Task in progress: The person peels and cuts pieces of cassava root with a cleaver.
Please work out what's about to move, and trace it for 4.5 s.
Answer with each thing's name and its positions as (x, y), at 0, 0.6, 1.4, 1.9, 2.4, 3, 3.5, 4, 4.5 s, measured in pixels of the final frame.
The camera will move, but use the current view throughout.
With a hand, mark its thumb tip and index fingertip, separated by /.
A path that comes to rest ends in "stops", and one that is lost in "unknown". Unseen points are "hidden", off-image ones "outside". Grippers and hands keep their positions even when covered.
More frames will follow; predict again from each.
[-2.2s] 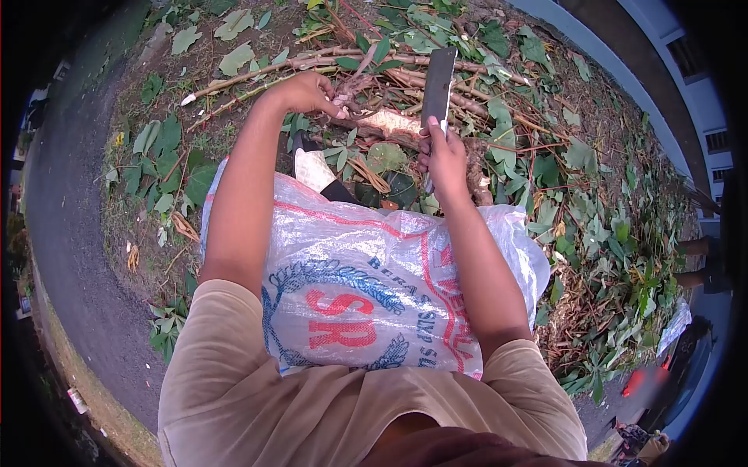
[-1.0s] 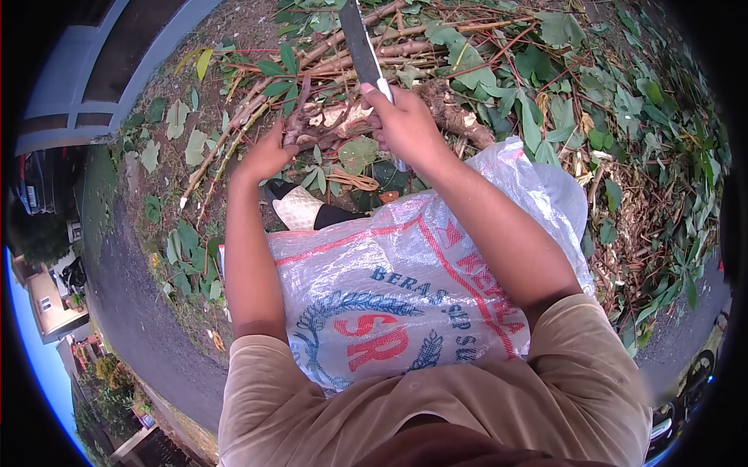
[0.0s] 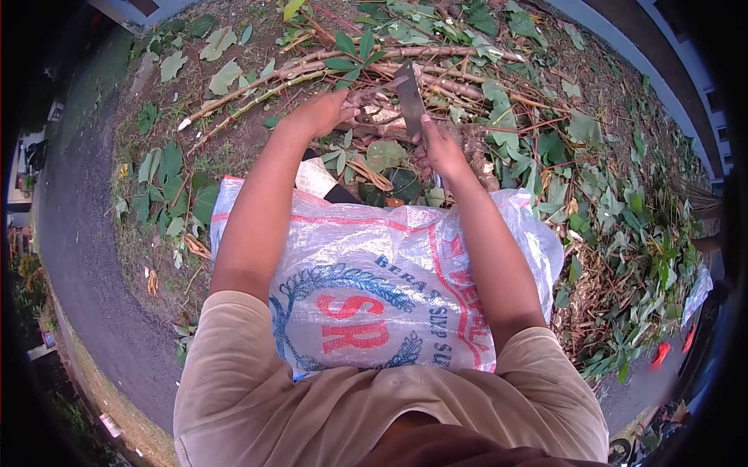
steel cleaver: (411, 106) (411, 112) (416, 110) (408, 103) (408, 117) (413, 82) (409, 120) (410, 117) (416, 110)
knobbly cassava root piece: (366, 98) (362, 101) (368, 99) (364, 97) (354, 95) (347, 96) (354, 95) (354, 97) (360, 97)
left hand: (358, 110)/(343, 95) (353, 114)/(343, 98) (355, 111)/(345, 92) (349, 115)/(338, 98) (346, 113)/(331, 101) stops
right hand: (427, 116)/(414, 143) (430, 117)/(420, 141) (434, 116)/(421, 136) (425, 116)/(414, 136) (417, 130)/(409, 156) (425, 118)/(418, 131) (431, 146)/(432, 161) (433, 143)/(432, 166) (440, 136)/(438, 155)

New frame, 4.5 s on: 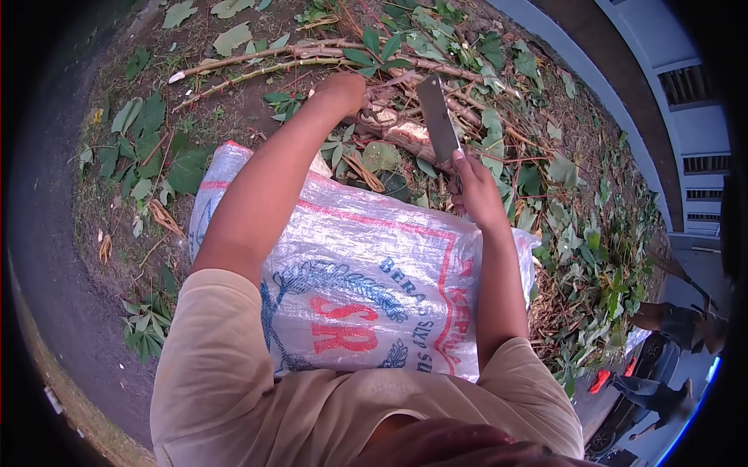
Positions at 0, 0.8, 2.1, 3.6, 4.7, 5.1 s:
steel cleaver: (441, 125) (522, 92) (448, 138) (433, 143) (438, 139) (537, 85)
left hand: (364, 107)/(346, 93) (371, 107)/(359, 95) (368, 108)/(359, 90) (370, 110)/(358, 89) (378, 111)/(359, 107) (377, 113)/(361, 98)
right hand: (459, 155)/(449, 171) (520, 166)/(510, 153) (468, 174)/(469, 148) (453, 181)/(458, 152) (455, 178)/(464, 148) (503, 145)/(537, 122)

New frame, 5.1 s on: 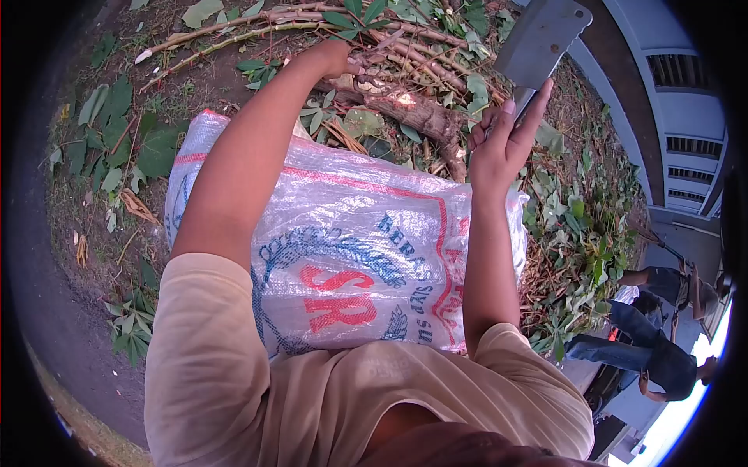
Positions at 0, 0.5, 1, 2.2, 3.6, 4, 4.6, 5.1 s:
steel cleaver: (539, 49) (514, 30) (425, 87) (416, 94) (451, 67) (431, 72) (421, 71) (463, 53)
knobbly cassava root piece: (366, 61) (370, 59) (374, 58) (378, 63) (387, 61) (380, 64) (379, 57) (375, 57)
left hand: (359, 76)/(341, 61) (362, 75)/(347, 53) (363, 73)/(354, 50) (369, 69)/(365, 45) (384, 71)/(359, 61) (383, 73)/(360, 63) (384, 71)/(371, 75) (380, 72)/(369, 77)
right hand: (503, 105)/(537, 85) (506, 72)/(533, 53) (443, 107)/(451, 88) (422, 121)/(433, 89) (443, 106)/(451, 86) (431, 106)/(442, 81) (428, 105)/(435, 89) (455, 94)/(468, 73)

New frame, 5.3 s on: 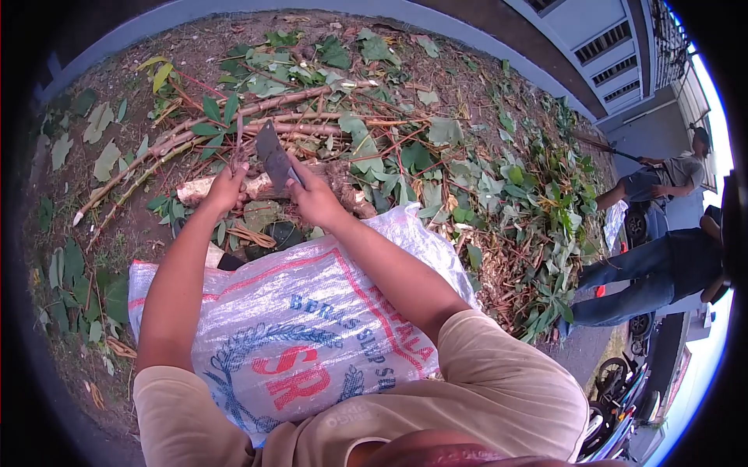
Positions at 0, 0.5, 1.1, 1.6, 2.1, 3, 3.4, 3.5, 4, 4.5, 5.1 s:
steel cleaver: (275, 158) (293, 120) (280, 154) (267, 142) (276, 117) (289, 142) (281, 156) (294, 113) (292, 120) (283, 144) (287, 173)
knobbly cassava root piece: (240, 152) (238, 155) (244, 152) (259, 148) (254, 157) (254, 150) (257, 154) stops
left hand: (247, 163)/(244, 171) (244, 166)/(244, 174) (251, 163)/(249, 171) (261, 165)/(253, 169) (256, 171)/(248, 173) (260, 165)/(256, 168) (259, 167)/(251, 168) (261, 167)/(255, 170) (262, 171)/(253, 169) stops
right hand: (290, 183)/(292, 155) (302, 166)/(312, 129) (298, 180)/(292, 146) (283, 165)/(288, 132) (289, 160)/(294, 126) (304, 171)/(310, 140) (298, 180)/(299, 148) (303, 155)/(310, 120) (308, 150)/(314, 114) (302, 174)/(301, 144) (304, 196)/(306, 166)

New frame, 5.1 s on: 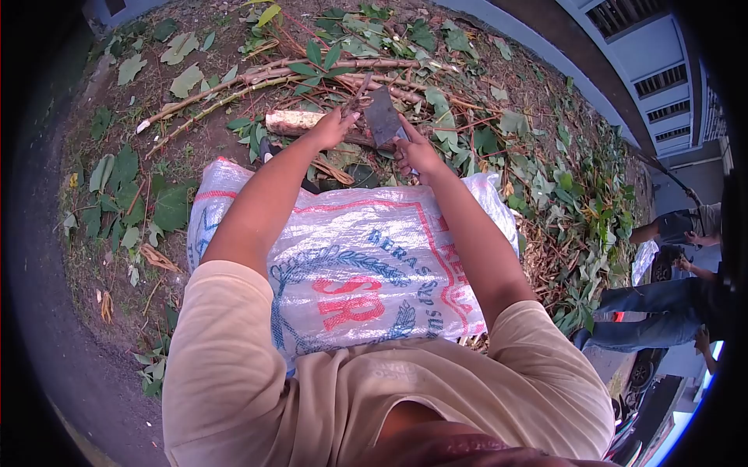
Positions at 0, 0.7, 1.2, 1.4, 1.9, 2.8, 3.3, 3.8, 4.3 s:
steel cleaver: (383, 119) (377, 116) (383, 116) (395, 85) (413, 66) (399, 86) (387, 125) (428, 67) (400, 93)
knobbly cassava root piece: (355, 100) (344, 103) (344, 101) (336, 101) (341, 101) (341, 100) (343, 98) stops
left hand: (359, 116)/(348, 113) (351, 111)/(350, 122) (348, 125)/(329, 108) (344, 125)/(328, 106) (345, 122)/(331, 100) (347, 124)/(328, 97) (346, 121)/(328, 98) (350, 122)/(339, 97) (352, 120)/(335, 96)
right hand: (396, 141)/(400, 118) (387, 148)/(393, 116) (390, 146)/(398, 120) (402, 132)/(413, 101) (409, 115)/(423, 83) (407, 118)/(414, 90) (397, 149)/(404, 124) (426, 110)/(444, 80) (409, 116)/(416, 95)

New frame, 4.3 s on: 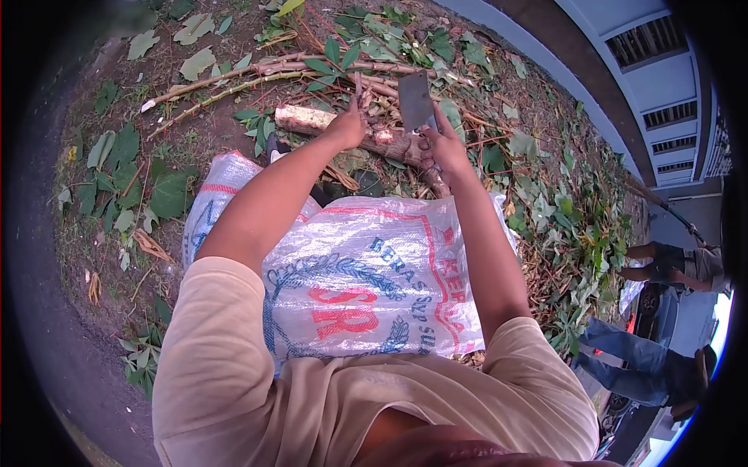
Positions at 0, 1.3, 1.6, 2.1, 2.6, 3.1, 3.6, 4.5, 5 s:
steel cleaver: (417, 104) (420, 93) (428, 113) (402, 117) (405, 111) (401, 111) (392, 116) (398, 105) (395, 116)
knobbly cassava root piece: (362, 99) (354, 59) (374, 111) (374, 122) (371, 130) (371, 110) (369, 111) (366, 109) (357, 110)
left hand: (364, 125)/(350, 97) (363, 67)/(354, 65) (364, 123)/(351, 98) (366, 115)/(363, 106) (361, 125)/(360, 116) (361, 112)/(351, 104) (378, 119)/(362, 112) (367, 92)/(363, 101) (357, 91)/(354, 101)
right hand: (424, 129)/(433, 107) (434, 127)/(442, 98) (434, 143)/(441, 127) (416, 149)/(422, 124) (416, 146)/(419, 118) (412, 146)/(413, 119) (406, 150)/(407, 122) (410, 142)/(417, 112) (406, 150)/(409, 120)

